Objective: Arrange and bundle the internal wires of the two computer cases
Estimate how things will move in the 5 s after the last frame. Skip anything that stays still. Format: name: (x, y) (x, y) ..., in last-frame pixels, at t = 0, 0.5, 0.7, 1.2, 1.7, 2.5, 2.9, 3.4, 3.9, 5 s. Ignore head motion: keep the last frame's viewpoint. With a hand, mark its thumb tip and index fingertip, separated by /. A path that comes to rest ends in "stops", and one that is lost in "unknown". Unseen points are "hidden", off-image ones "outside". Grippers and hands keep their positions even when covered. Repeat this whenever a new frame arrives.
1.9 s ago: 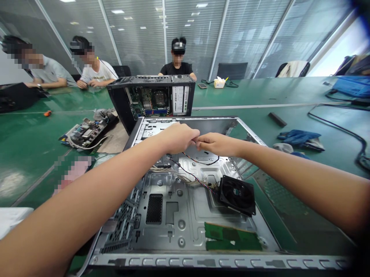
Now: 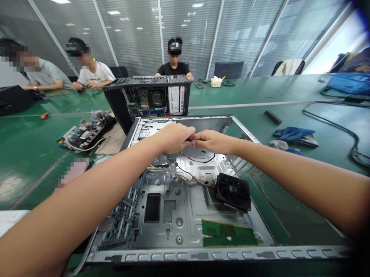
right hand: (195, 145)/(196, 149) (195, 145)/(198, 149) (195, 146)/(198, 149) (195, 144)/(196, 148) (194, 143)/(197, 150) (194, 147)/(199, 153) (193, 148)/(199, 154) (190, 145)/(195, 152) (191, 142)/(192, 147) (188, 143)/(194, 149)

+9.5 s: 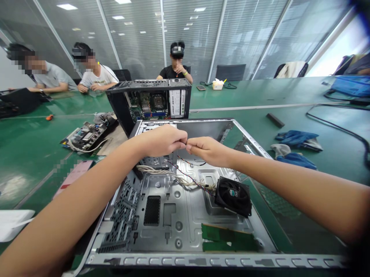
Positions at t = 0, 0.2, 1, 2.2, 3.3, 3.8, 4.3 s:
left hand: (182, 146)/(179, 149) (181, 146)/(178, 150) (180, 145)/(182, 141) (182, 145)/(182, 145) stops

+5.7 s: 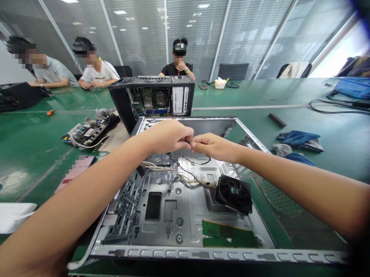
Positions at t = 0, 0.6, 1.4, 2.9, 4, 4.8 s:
right hand: (190, 147)/(194, 154) (191, 148)/(196, 154) (190, 147)/(197, 153) (190, 146)/(198, 152) stops

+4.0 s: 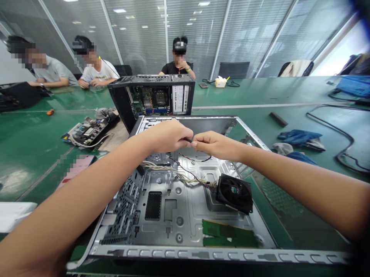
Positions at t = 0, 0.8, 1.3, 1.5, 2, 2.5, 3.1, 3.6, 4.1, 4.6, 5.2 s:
left hand: (188, 144)/(183, 146) (188, 145)/(184, 147) (187, 146)/(186, 147) (189, 145)/(183, 148) (194, 139)/(186, 143) (193, 139)/(187, 141) (190, 140)/(183, 146) (185, 143)/(180, 148) (186, 142)/(180, 150) (186, 137)/(188, 135) (185, 140)/(181, 142)
right hand: (190, 145)/(200, 151) (190, 147)/(201, 150) (191, 148)/(203, 150) (192, 146)/(202, 151) (193, 140)/(198, 148) (194, 140)/(200, 147) (189, 141)/(194, 150) (188, 146)/(191, 153) (188, 146)/(194, 151) (189, 135)/(195, 143) (189, 141)/(189, 147)

